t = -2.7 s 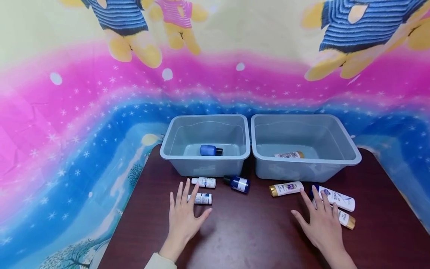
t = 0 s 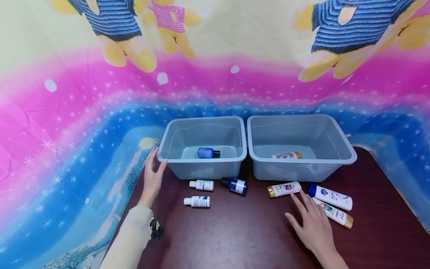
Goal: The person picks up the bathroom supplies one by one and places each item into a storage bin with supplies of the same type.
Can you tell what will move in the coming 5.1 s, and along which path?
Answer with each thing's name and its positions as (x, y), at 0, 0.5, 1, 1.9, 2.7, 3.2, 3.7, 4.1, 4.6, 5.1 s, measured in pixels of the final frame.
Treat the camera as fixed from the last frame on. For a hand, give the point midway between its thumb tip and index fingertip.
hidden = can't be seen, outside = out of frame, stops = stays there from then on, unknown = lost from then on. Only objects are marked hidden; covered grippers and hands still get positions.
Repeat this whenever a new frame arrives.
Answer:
right hand: (292, 204) (289, 205) (285, 204) (270, 203) (256, 197) (249, 192) (243, 187) (238, 184) (234, 184) (233, 185)

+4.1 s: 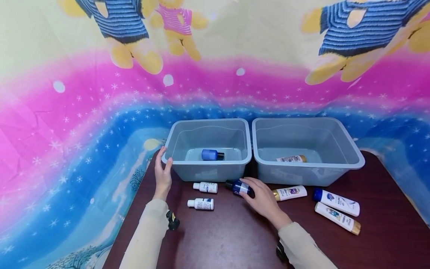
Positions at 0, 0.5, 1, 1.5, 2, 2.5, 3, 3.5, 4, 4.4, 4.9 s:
dark blue bottle with white label: (239, 188) (238, 187) (238, 187) (237, 187) (237, 187) (236, 189) (235, 189) (232, 190) (229, 190) (225, 189) (221, 188)
right hand: (242, 187) (238, 187) (237, 187) (238, 188) (238, 188) (237, 189) (236, 190) (233, 190) (230, 190) (226, 189) (221, 189)

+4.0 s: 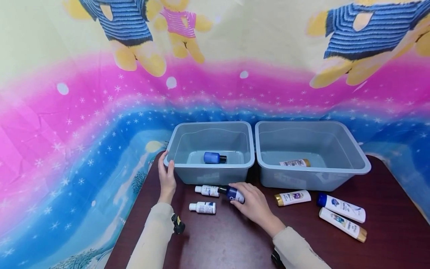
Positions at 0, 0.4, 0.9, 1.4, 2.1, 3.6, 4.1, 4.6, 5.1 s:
dark blue bottle with white label: (232, 194) (228, 193) (224, 192) (220, 188) (218, 177) (218, 158) (221, 153) stops
right hand: (232, 194) (228, 193) (224, 193) (220, 188) (218, 178) (219, 159) (221, 154) stops

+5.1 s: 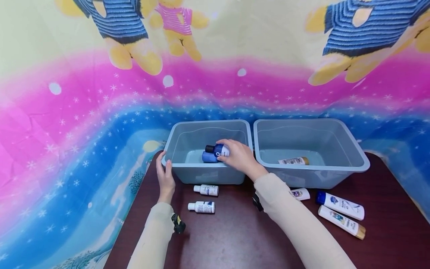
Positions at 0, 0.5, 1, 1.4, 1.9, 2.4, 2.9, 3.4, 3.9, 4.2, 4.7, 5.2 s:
dark blue bottle with white label: (218, 150) (218, 151) (219, 153) (219, 155) (219, 156) (221, 156) (223, 155) (228, 156) stops
right hand: (219, 151) (218, 152) (219, 154) (219, 155) (220, 156) (220, 158) (220, 154) (220, 151) (220, 151) (217, 154) (212, 162) (208, 172)

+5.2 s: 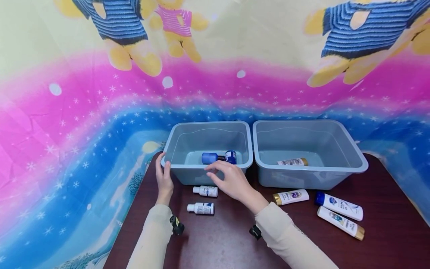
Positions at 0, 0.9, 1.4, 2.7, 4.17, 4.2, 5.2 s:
right hand: (208, 173) (206, 188) (206, 194) (202, 205) (200, 209) stops

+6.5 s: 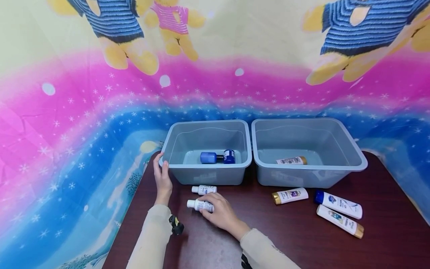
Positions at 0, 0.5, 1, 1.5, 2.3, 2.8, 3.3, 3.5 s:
small white bottle with white cap: (201, 205) (200, 203) (200, 200) (199, 197) (199, 188) (200, 179) (202, 174) (202, 171)
right hand: (201, 206) (200, 204) (200, 201) (199, 198) (199, 188) (199, 181) (201, 175) (202, 172)

